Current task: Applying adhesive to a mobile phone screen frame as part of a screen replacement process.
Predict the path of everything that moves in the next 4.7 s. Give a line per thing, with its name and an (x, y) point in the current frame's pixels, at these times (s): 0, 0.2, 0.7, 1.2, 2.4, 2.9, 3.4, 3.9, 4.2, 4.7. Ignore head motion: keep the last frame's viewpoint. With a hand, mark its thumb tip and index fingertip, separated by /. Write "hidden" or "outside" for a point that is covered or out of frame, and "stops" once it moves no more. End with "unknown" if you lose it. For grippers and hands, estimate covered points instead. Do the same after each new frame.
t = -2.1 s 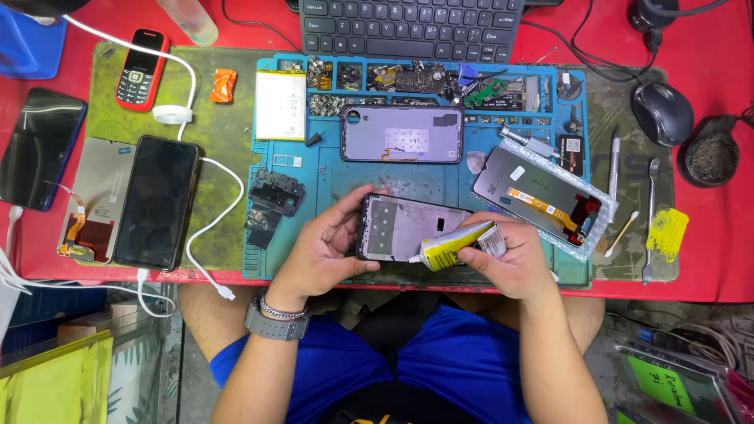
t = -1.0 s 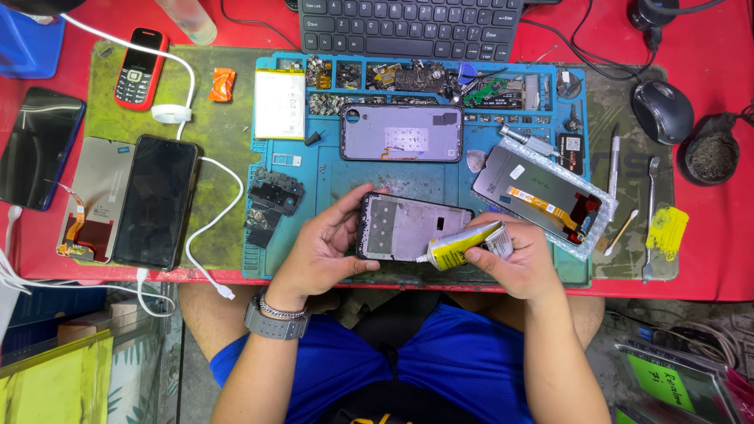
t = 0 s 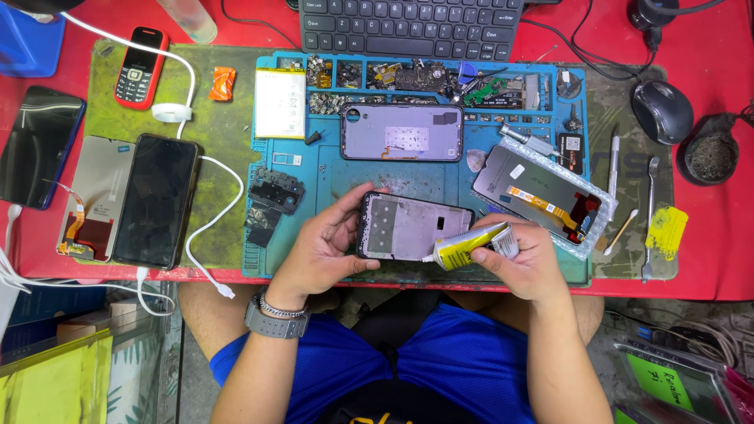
yellow and silver adhesive tube: (472, 245) (474, 245) (477, 246) (480, 247) (488, 251) (491, 251) (494, 253) (498, 254) stops
right hand: (472, 252)/(471, 245) (473, 252)/(472, 247) (476, 253)/(475, 248) (479, 252)/(479, 249) (489, 258)/(488, 252) (491, 258)/(489, 252) (493, 259)/(492, 254) (497, 261)/(495, 255) stops

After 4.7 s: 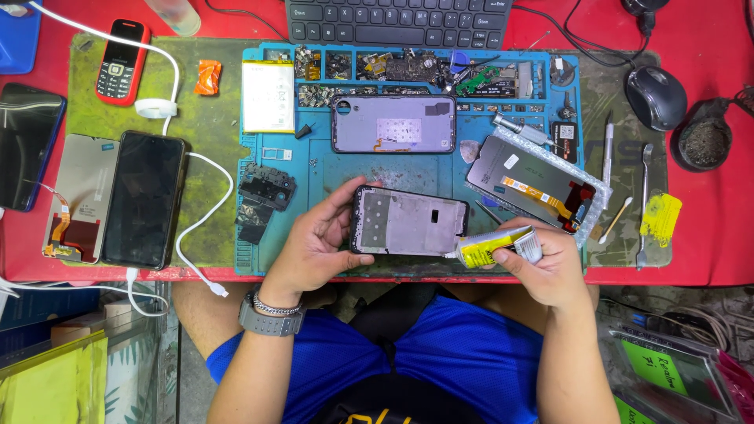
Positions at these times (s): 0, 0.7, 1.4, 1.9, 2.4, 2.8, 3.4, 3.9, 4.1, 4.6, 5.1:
yellow and silver adhesive tube: (497, 247) (500, 248) (504, 249) (506, 249) (508, 250) (510, 250) (512, 252) (514, 251) stops
right hand: (497, 253)/(496, 247) (500, 254)/(498, 247) (502, 255)/(500, 251) (504, 255)/(502, 250) (507, 255)/(502, 252) (507, 255)/(505, 254) (509, 257)/(508, 257) (510, 257)/(509, 257) stops

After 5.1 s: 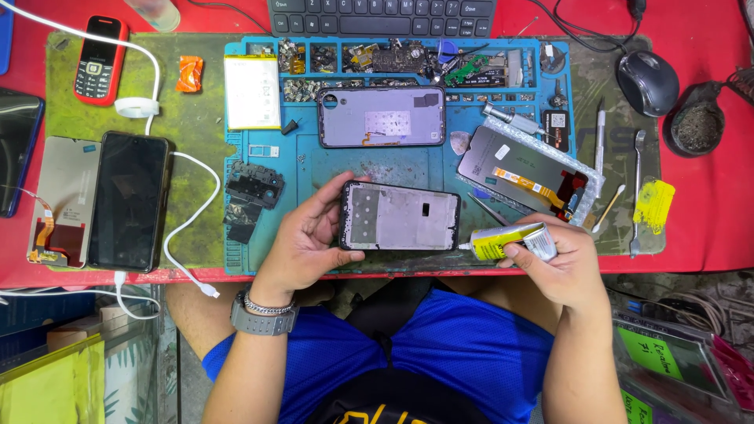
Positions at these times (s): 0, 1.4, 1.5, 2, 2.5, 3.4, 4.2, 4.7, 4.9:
yellow and silver adhesive tube: (511, 243) (632, 220) (614, 213) (420, 212) (411, 208) stops
left hand: (366, 257)/(349, 174) (363, 260)/(348, 176) (360, 262)/(346, 177) (367, 272)/(355, 182) stops
right hand: (506, 246)/(506, 251) (641, 229)/(619, 219) (627, 226)/(607, 204) (413, 221)/(421, 214) (405, 215)/(412, 213) stops

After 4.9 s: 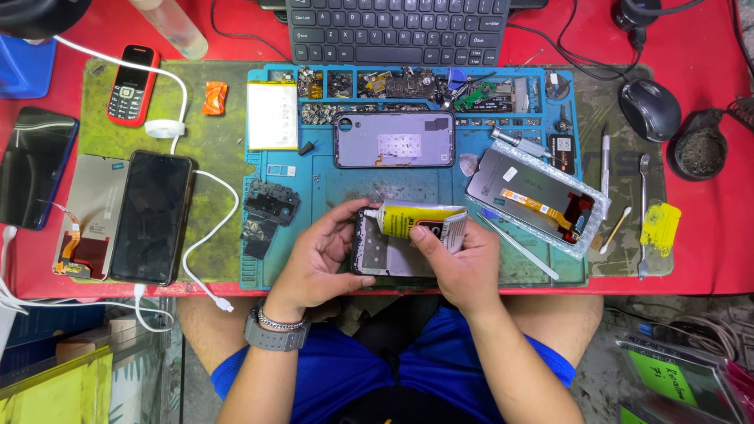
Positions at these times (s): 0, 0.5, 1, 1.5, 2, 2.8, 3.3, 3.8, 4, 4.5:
phone frame with black rim and silver plate: (411, 245) (411, 245) (412, 245) (411, 245) (399, 244) (413, 276) (408, 318) (413, 298) (426, 301) (438, 308)
yellow and silver adhesive tube: (419, 224) (420, 224) (421, 225) (425, 225) (512, 271) (480, 288) (489, 304) (456, 328) (445, 322) (448, 312)
left hand: (378, 287)/(368, 199) (379, 287)/(368, 201) (379, 287)/(368, 200) (379, 288)/(368, 201) (367, 281)/(352, 205) (356, 314)/(357, 270) (396, 307)/(390, 278) (375, 291)/(396, 277) (333, 285)/(421, 280) (364, 301)/(424, 280)
right hand: (414, 228)/(419, 230) (414, 228)/(421, 228) (415, 230)/(422, 230) (418, 230)/(424, 229) (508, 283)/(513, 266) (486, 300)/(481, 257) (501, 316)/(480, 290) (454, 343)/(461, 313) (439, 336)/(444, 312) (441, 325)/(450, 305)

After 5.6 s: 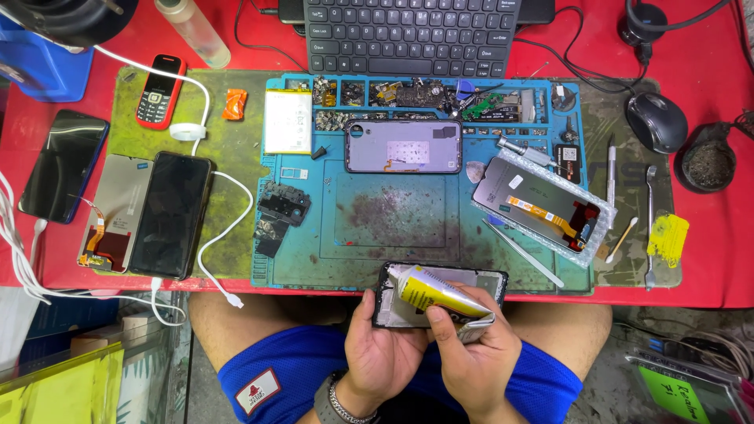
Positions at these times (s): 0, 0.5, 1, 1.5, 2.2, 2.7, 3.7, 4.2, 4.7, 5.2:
yellow and silver adhesive tube: (443, 299) (442, 299) (442, 299) (441, 303) (440, 303) (439, 306) (439, 309) (437, 312) stops
right hand: (437, 308)/(445, 293) (434, 309)/(443, 294) (434, 309)/(441, 297) (434, 311)/(439, 297) (433, 310)/(439, 298) (435, 312)/(440, 301) (434, 315)/(439, 305) (434, 318)/(437, 310) stops

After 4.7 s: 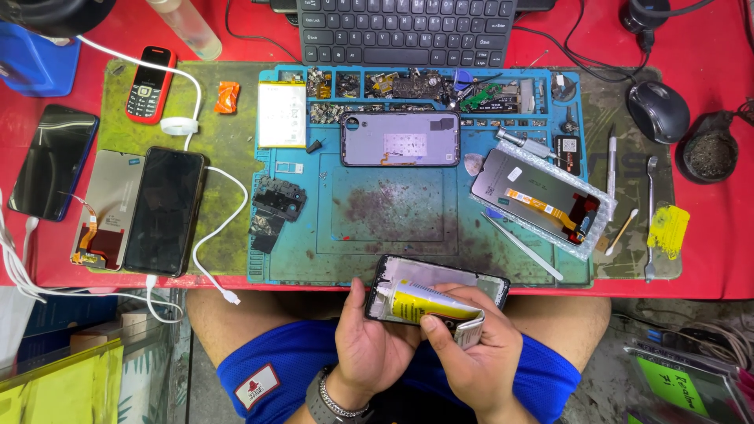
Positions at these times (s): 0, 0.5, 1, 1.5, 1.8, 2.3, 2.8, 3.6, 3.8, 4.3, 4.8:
yellow and silver adhesive tube: (432, 309) (432, 310) (433, 311) (432, 315) (430, 315) (428, 318) (426, 319) stops
right hand: (429, 316)/(432, 307) (429, 319)/(430, 309) (428, 319)/(430, 311) (425, 322)/(427, 314) (424, 323)/(426, 312) (423, 324)/(424, 315) stops

